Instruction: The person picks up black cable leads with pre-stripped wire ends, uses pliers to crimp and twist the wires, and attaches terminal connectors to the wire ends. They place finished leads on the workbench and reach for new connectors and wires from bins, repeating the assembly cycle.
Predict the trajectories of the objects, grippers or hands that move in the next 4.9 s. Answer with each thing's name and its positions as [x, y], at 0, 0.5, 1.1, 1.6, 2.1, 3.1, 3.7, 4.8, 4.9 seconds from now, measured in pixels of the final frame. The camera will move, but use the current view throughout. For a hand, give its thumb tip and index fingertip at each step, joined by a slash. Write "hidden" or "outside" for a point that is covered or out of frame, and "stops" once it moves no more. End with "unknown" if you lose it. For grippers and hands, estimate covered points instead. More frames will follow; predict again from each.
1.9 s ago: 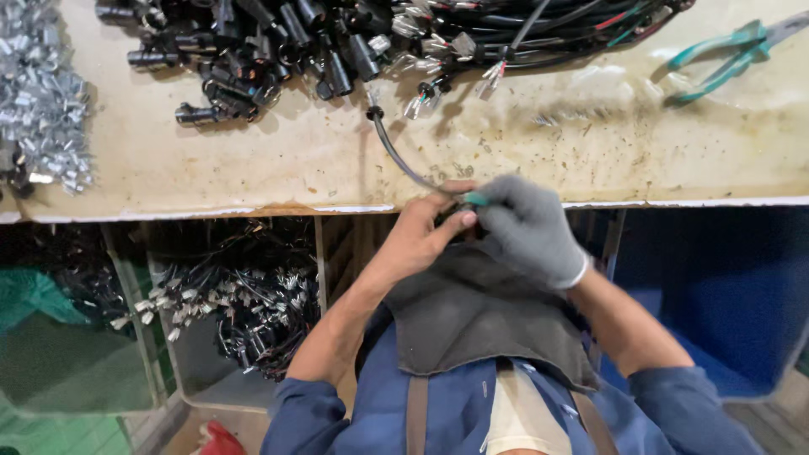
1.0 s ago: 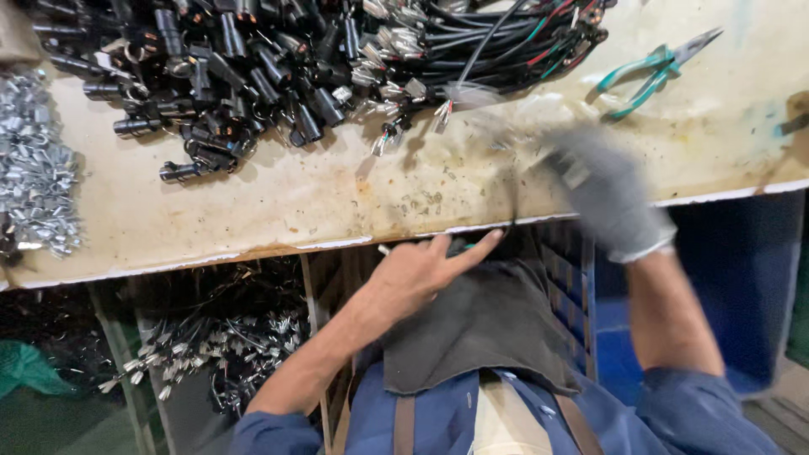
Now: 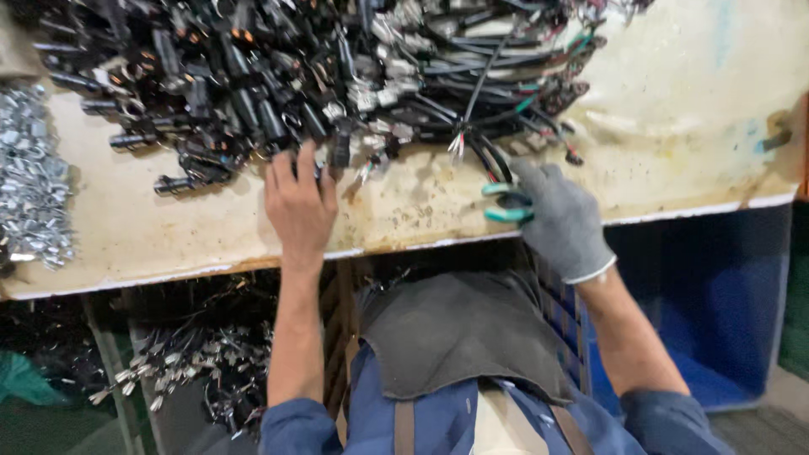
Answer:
teal-handled pliers: [516, 202] [512, 226] [549, 217] [478, 293] [582, 222] [489, 243] [535, 221] [487, 146] [490, 129]
black cable lead: [493, 152] [503, 160] [515, 150] [461, 183] [453, 186] hidden hidden hidden hidden
black key-switch barrel: hidden [341, 228] [427, 248] [446, 256] [440, 264] hidden hidden hidden hidden
black cable lead: hidden [478, 167] [478, 167] [478, 167] [478, 167] [458, 164] [444, 173] [507, 259] [516, 273]
black key-switch barrel: [339, 149] [339, 149] [339, 149] [339, 149] [339, 149] [339, 149] [417, 249] [481, 340] hidden
left hand: [328, 163]/[309, 141] [359, 238]/[331, 217] [448, 246]/[452, 245] [458, 255]/[463, 235] [451, 275]/[450, 250] [380, 208]/[363, 196] [415, 248]/[430, 231] [484, 340]/[483, 309] [443, 295]/[455, 256]
right hand: [515, 196]/[518, 163] [515, 216]/[513, 199] [546, 210]/[553, 192] [480, 275]/[476, 260] [505, 241]/[507, 235] [477, 235]/[485, 221] [492, 220]/[492, 220] [457, 135]/[464, 123] [504, 124]/[488, 99]

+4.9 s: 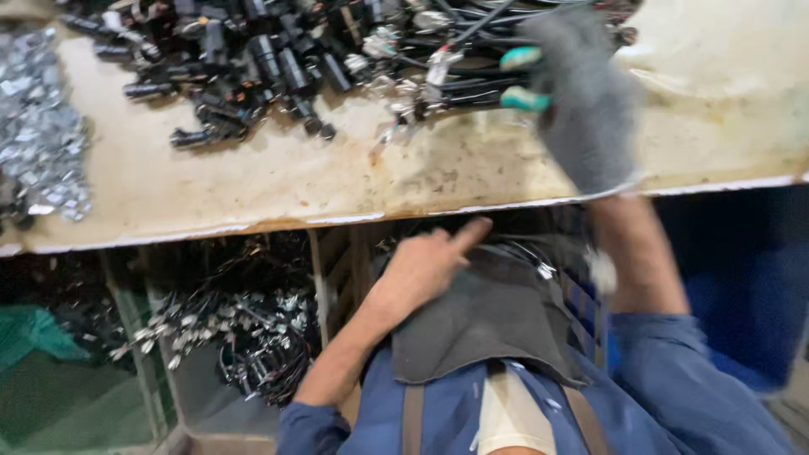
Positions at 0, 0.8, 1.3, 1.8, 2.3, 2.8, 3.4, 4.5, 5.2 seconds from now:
teal-handled pliers: [531, 78] [507, 199] [531, 181] [571, 169] [554, 169] [504, 262] [517, 297] [622, 175] [531, 192]
black cable lead: hidden [493, 134] [510, 120] [519, 122] [516, 115] [513, 137] [510, 149] [508, 160] hidden
black key-switch barrel: hidden [330, 85] [430, 203] [489, 226] [461, 217] [463, 221] [482, 242] [473, 241] hidden
left hand: [457, 265]/[473, 225] [350, 103]/[333, 75] [434, 219]/[437, 182] [513, 234]/[508, 220] [461, 227]/[477, 210] [475, 225]/[483, 205] [497, 238]/[513, 235] [480, 245]/[482, 227] [440, 204]/[446, 186]
right hand: [547, 75]/[534, 40] [513, 193]/[509, 172] [528, 176]/[539, 155] [562, 178]/[580, 152] [559, 164]/[567, 155] [487, 256]/[482, 234] [506, 280]/[503, 272] [551, 197]/[554, 187] [522, 179]/[537, 169]

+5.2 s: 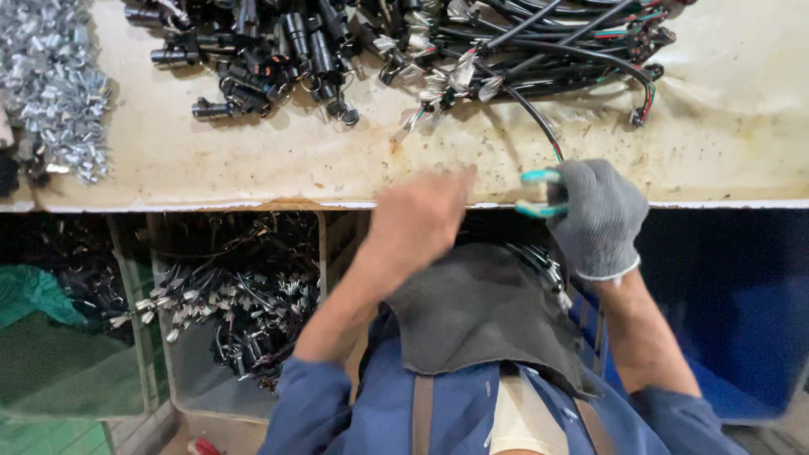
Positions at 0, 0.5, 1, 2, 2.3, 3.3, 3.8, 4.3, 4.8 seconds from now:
teal-handled pliers: [546, 193] [573, 156] [632, 198] [617, 138] [545, 70] [593, 155] [505, 278] [671, 236] [630, 97]
black cable lead: [531, 114] [539, 107] [538, 131] [501, 135] [570, 253] hidden hidden hidden hidden
black key-switch barrel: hidden [425, 77] [442, 165] [476, 234] hidden hidden hidden hidden hidden
black cable lead: hidden hidden hidden hidden hidden [529, 100] [482, 159] [440, 159] [540, 312]
black key-switch barrel: hidden hidden hidden hidden hidden [393, 16] [485, 230] [477, 237] hidden
left hand: [453, 198]/[461, 180] [433, 80]/[434, 53] [432, 166]/[455, 146] [464, 232]/[485, 213] [486, 266]/[501, 222] [406, 26]/outside [500, 230]/[516, 211] [493, 243]/[502, 223] [466, 250]/[480, 217]
right hand: [538, 180]/[554, 170] [555, 156]/[569, 139] [533, 203]/[550, 200] [552, 153]/[563, 159] [526, 81]/[537, 57] [590, 150]/[611, 130] [509, 253]/[498, 235] [596, 223]/[596, 221] [619, 92]/[635, 78]

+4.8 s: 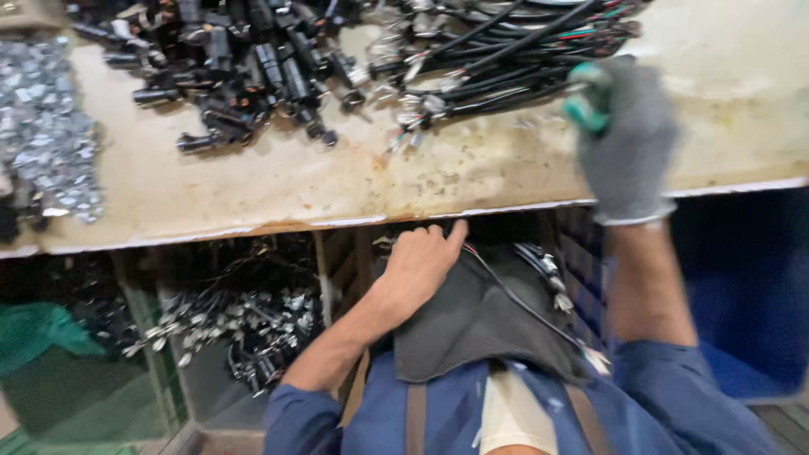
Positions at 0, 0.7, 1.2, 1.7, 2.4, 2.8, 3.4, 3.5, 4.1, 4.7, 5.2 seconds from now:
teal-handled pliers: [588, 99] [553, 149] [538, 254] [541, 218] [503, 113] [555, 70] [581, 60] [588, 96] [558, 175] [561, 205] [506, 249]
black cable lead: hidden [524, 95] [493, 135] [471, 144] [473, 186] [516, 272] [544, 260] [544, 260] [544, 260] hidden hidden
black key-switch barrel: hidden [350, 71] [462, 220] [471, 237] [475, 292] hidden hidden hidden hidden hidden hidden
black cable lead: hidden hidden hidden hidden hidden hidden hidden [525, 82] [527, 133] [495, 167] [471, 149]
black key-switch barrel: hidden hidden hidden hidden hidden hidden hidden [397, 1] [478, 224] [461, 227] [467, 239]
left hand: [453, 254]/[463, 222] [371, 66]/[344, 64] [473, 234]/[474, 202] [486, 249]/[483, 211] [487, 299]/[502, 244] [459, 264]/[473, 208] unknown
right hand: [578, 94]/[590, 81] [559, 152]/[564, 130] [499, 218]/[499, 200] [505, 213]/[509, 202] [472, 111]/[479, 94] [546, 69]/[559, 35] [597, 70]/[604, 41] [590, 88]/[599, 71] [550, 166]/[570, 159] [520, 201]/[531, 197] [484, 257]/[485, 223]

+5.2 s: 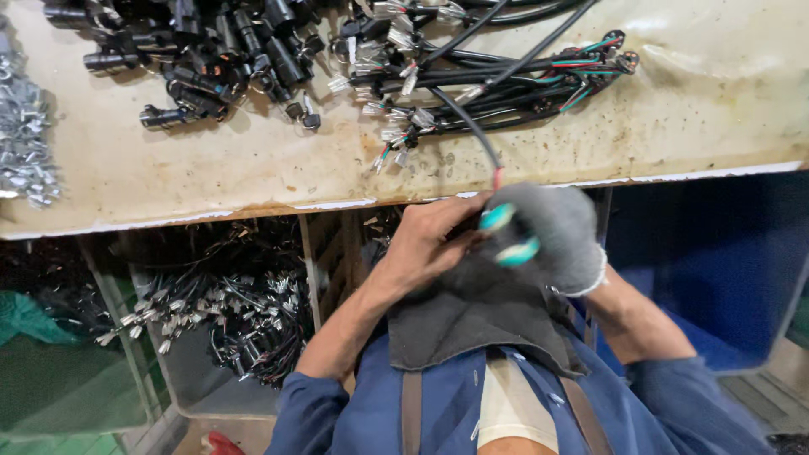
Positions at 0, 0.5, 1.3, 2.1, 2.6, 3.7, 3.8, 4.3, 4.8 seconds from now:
teal-handled pliers: [508, 235] [562, 216] [475, 72] [549, 150] [586, 138] [685, 225] [695, 268] [726, 181] [569, 115]
black cable lead: [473, 126] [468, 131] [509, 180] [507, 231] [507, 231] hidden hidden hidden hidden
black key-switch barrel: [468, 225] [468, 224] hidden [405, 244] [405, 244] hidden hidden hidden hidden
black cable lead: hidden hidden hidden [500, 72] [522, 91] [447, 153] [446, 149] [465, 166] [523, 228]
black key-switch barrel: hidden hidden hidden outside outside [482, 239] [486, 241] [504, 241] hidden
black cable lead: hidden hidden hidden hidden hidden [532, 64] [532, 64] [532, 64] [499, 49]
left hand: [465, 237]/[481, 202] [489, 235]/[493, 206] [460, 265]/[499, 222] outside [376, 4]/outside [507, 252]/[510, 220] [511, 252]/[515, 218] [532, 264]/[543, 203] [464, 205]/[469, 183]
right hand: [483, 243]/[486, 207] [526, 208]/[535, 206] [457, 83]/[469, 59] [550, 156]/[557, 136] [576, 140]/[584, 131] [582, 225]/[581, 227] [588, 233]/[587, 235] [666, 209]/[655, 217] [575, 116]/[583, 97]

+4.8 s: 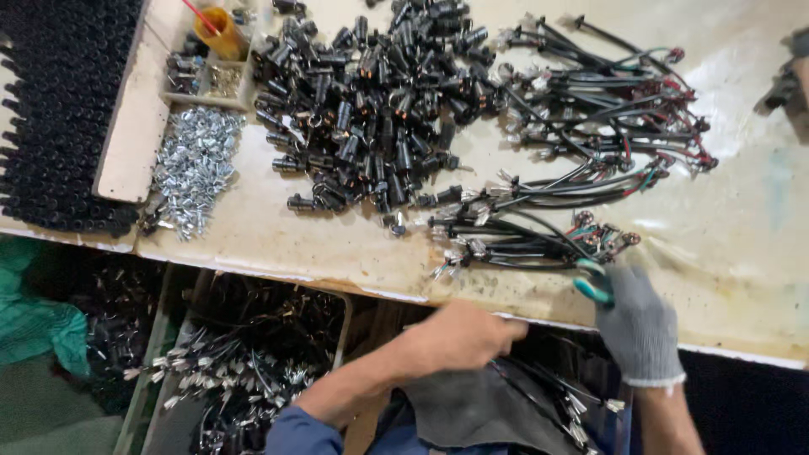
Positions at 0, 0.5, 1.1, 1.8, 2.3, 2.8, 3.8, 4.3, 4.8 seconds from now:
teal-handled pliers: [594, 283] [610, 305] [639, 289] [667, 374] [568, 266] [564, 314] [523, 387] [652, 369] [602, 256]
black cable lead: [544, 225] [572, 232] [584, 238] [497, 269] [542, 346] hidden hidden hidden hidden
black key-switch barrel: [447, 196] [447, 179] [486, 285] [506, 342] hidden hidden hidden hidden hidden
black cable lead: hidden hidden hidden hidden hidden [513, 250] [483, 272] [475, 281] [539, 416]
left hand: [498, 337]/[506, 320] [461, 192]/[462, 176] [494, 294]/[500, 273] [516, 349]/[521, 329] [494, 357]/[522, 318] [436, 180]/[426, 159] [523, 342]/[533, 332] [524, 359]/[529, 336] [484, 376]/[478, 354]
right hand: [599, 285]/[605, 272] [601, 298]/[621, 295] [610, 296]/[618, 283] [582, 340]/[580, 354] [575, 267]/[582, 251] [579, 319]/[581, 295] [523, 354]/[522, 338] [570, 351]/[576, 361] [616, 250]/[611, 231]

